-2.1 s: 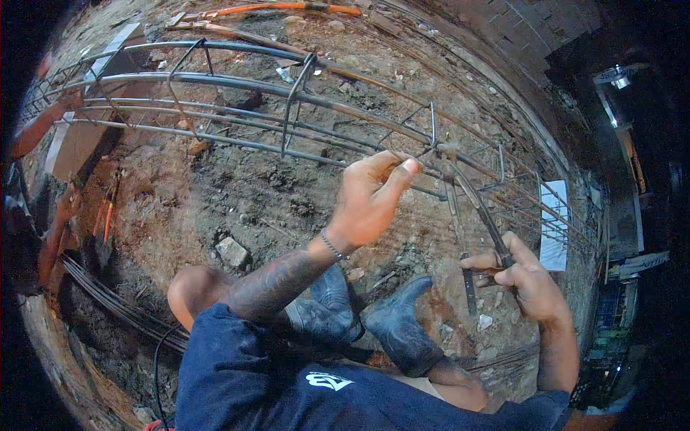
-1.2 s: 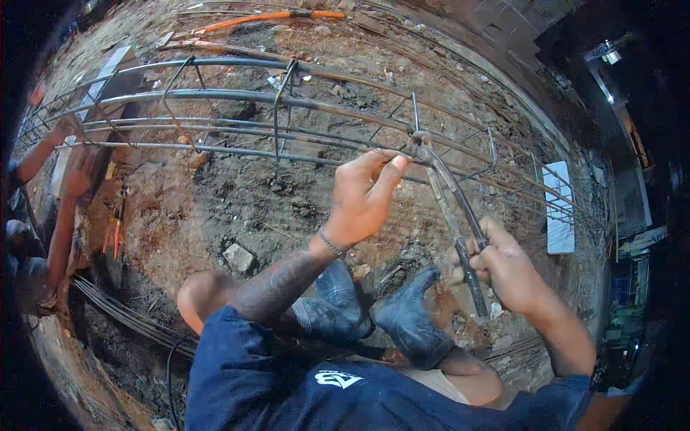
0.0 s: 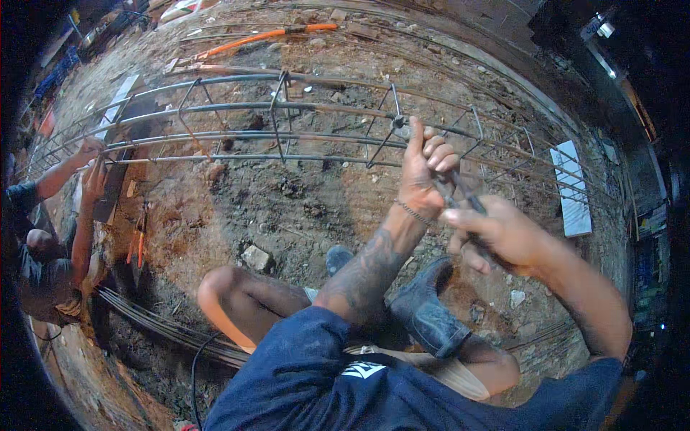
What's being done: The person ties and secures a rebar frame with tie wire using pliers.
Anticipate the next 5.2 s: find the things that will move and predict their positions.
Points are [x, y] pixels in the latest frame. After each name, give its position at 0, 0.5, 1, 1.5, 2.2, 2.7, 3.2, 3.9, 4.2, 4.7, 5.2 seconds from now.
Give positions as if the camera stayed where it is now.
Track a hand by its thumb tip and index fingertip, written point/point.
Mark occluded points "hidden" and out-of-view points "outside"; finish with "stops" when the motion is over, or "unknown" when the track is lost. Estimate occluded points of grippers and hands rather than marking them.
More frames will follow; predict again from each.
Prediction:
long steel tying pliers: [447, 185] [457, 161] [455, 164] [453, 166] [432, 195] [422, 197] [444, 183] [449, 181] [415, 202] [389, 201] [394, 204]
left hand: [407, 119]/[423, 138] [394, 143]/[376, 138] [387, 128]/[364, 96] [395, 156]/[387, 129] [428, 145]/[424, 139] [419, 153]/[417, 157] [428, 133]/[430, 145] [418, 121]/[434, 139] [412, 138]/[419, 164] [402, 173]/[400, 180] [414, 170]/[411, 175]
right hand: [449, 217]/[457, 230] [501, 188]/[505, 186] [508, 187]/[507, 182] [495, 197]/[500, 193] [437, 243]/[451, 232] [432, 228]/[433, 221] [448, 215]/[464, 236] [473, 219]/[487, 201] [405, 221]/[409, 217] [390, 230]/[391, 222] [399, 227]/[394, 214]

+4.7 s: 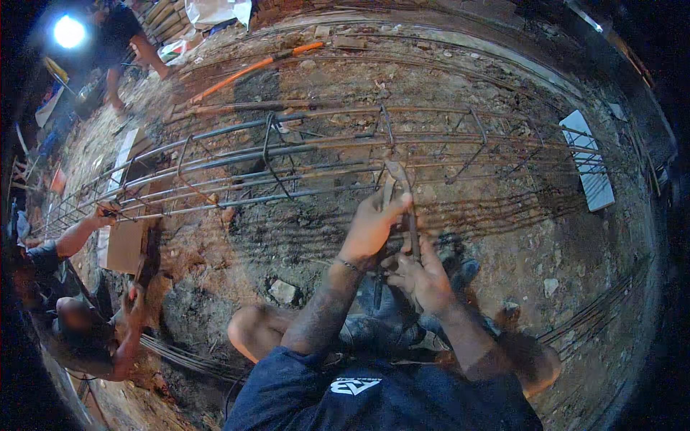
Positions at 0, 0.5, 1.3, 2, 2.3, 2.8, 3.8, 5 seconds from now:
long steel tying pliers: [397, 226] [400, 230] [404, 229] [400, 227] [410, 228] [412, 230] [443, 290] [420, 273]
left hand: [405, 196]/[405, 201] [416, 192]/[414, 197] [405, 177]/[419, 191] [413, 187]/[408, 201] [421, 201]/[420, 209] [411, 181]/[415, 198] [378, 150]/[368, 97] [374, 240]/[381, 242]
right hand: [401, 257]/[402, 247] [410, 253]/[403, 239] [392, 268]/[398, 274] [388, 278]/[404, 276] [382, 276]/[396, 284] [388, 277]/[417, 266] [425, 304]/[426, 303] [423, 272]/[428, 251]

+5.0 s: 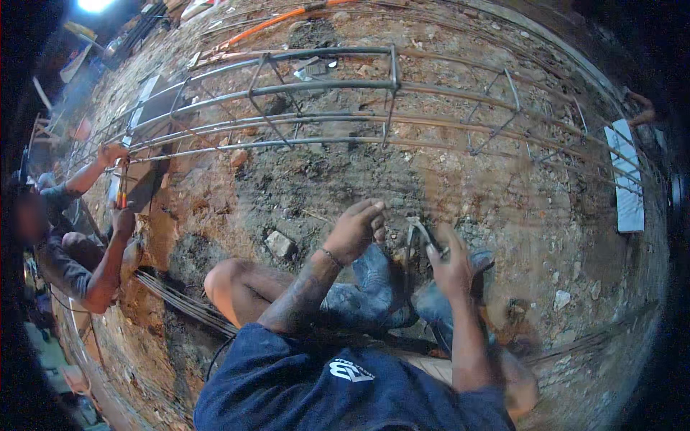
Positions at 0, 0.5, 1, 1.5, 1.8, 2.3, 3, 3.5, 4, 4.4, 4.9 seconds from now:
piece of thin tie wire: [383, 210] [425, 240] [426, 216] [414, 188] [399, 131] [405, 109] [400, 121] [389, 117] stops
left hand: [379, 202]/[387, 205] [407, 264]/[410, 271] [393, 250]/[396, 237] [398, 207]/[393, 186] [380, 125]/[364, 92] [395, 127]/[393, 112] [382, 141]/[379, 135] [370, 125]/[356, 119] [381, 113]/[375, 112] [386, 110]/[381, 106] [377, 131]/[382, 120]
right hand: [429, 249]/[440, 227] [426, 214]/[423, 214] [433, 186]/[429, 192] [417, 179]/[414, 176] [404, 141]/[393, 143] [409, 133]/[406, 128] [399, 129]/[399, 129] [384, 127]/[393, 129] [384, 127]/[393, 127] [386, 128]/[395, 128] [391, 134]/[394, 135]

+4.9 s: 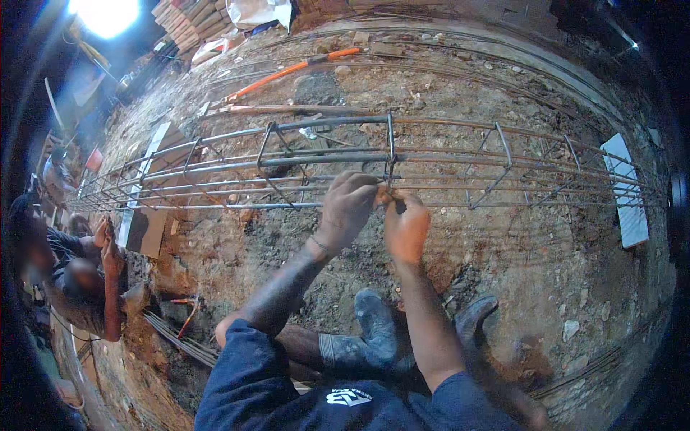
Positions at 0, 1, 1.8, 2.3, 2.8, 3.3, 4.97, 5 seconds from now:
long steel tying pliers: [418, 301] [418, 301] [418, 301] [418, 301] [406, 282] [396, 255] [388, 253] [389, 251]
piece of thin tie wire: [386, 191] [395, 201] [384, 199] [361, 207] [357, 210] [357, 210] [361, 203] [362, 201]
left hand: [377, 197]/[381, 187] [386, 201]/[390, 189] [378, 203]/[382, 196] [394, 276]/[392, 259] [407, 274]/[394, 256] [428, 234]/[428, 251] [421, 223]/[434, 241] [419, 224]/[434, 240]
right hand: [389, 199]/[393, 199] [395, 206]/[390, 195] [391, 193]/[389, 198] [394, 198]/[410, 187] [424, 295]/[429, 295] [428, 266]/[436, 269] [416, 274]/[427, 265] [417, 278]/[428, 269]

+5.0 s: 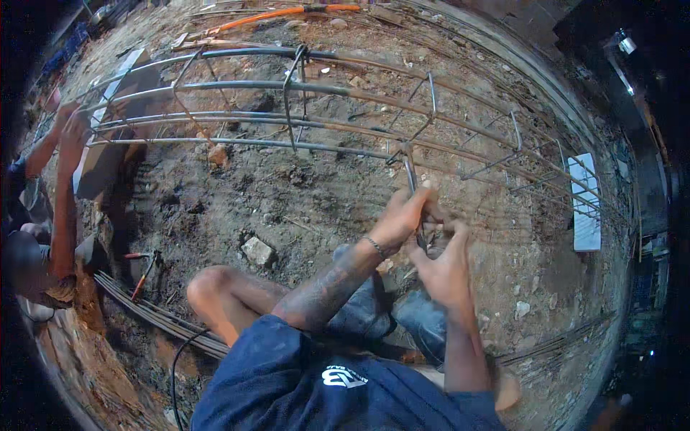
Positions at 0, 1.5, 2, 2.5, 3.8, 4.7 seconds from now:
long steel tying pliers: [416, 205] [419, 214] [363, 199] [367, 208] [380, 221] [400, 226]
piece of thin tie wire: [406, 149] [416, 151] [402, 146] [392, 144] [412, 153] [414, 165]
left hand: [429, 184]/[436, 202] [417, 163]/[421, 184] [389, 164]/[381, 184] [401, 195]/[380, 192] [403, 185]/[391, 198] [406, 173]/[416, 195]
right hand: [424, 236]/[433, 228] [412, 261]/[433, 246] [321, 219]/[312, 233] [339, 248]/[342, 255] [346, 264]/[350, 261] [386, 259]/[390, 256]

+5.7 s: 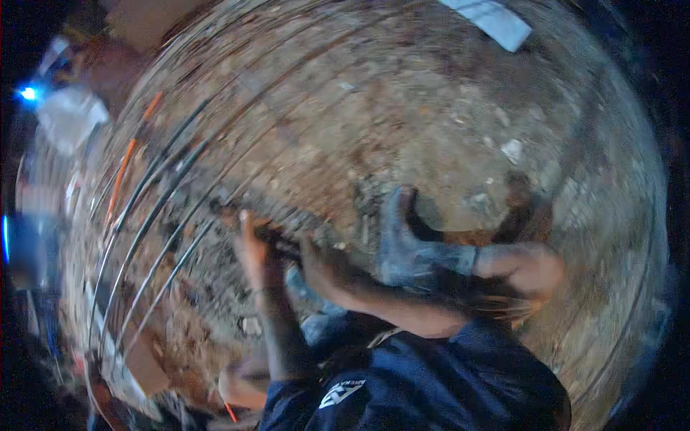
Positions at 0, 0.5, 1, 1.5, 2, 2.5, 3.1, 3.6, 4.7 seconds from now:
long steel tying pliers: [275, 239] [273, 237] [258, 247] [261, 246] [270, 230] [274, 244] [357, 234] [357, 297] [342, 289]
left hand: [239, 210]/[259, 212] [244, 204]/[264, 210] [224, 212]/[260, 205] [221, 211]/[258, 206] [250, 196]/[263, 215] [241, 212]/[259, 214] [353, 225]/[342, 213] [370, 275]/[360, 260] [306, 282]/[289, 243]
right hand: [314, 264]/[312, 235] [310, 269]/[318, 252] [280, 262]/[277, 264] [278, 259]/[276, 264] [294, 260]/[305, 248] [295, 273]/[306, 258] [377, 249]/[385, 245] [465, 86]/[469, 84] [321, 190]/[315, 194]

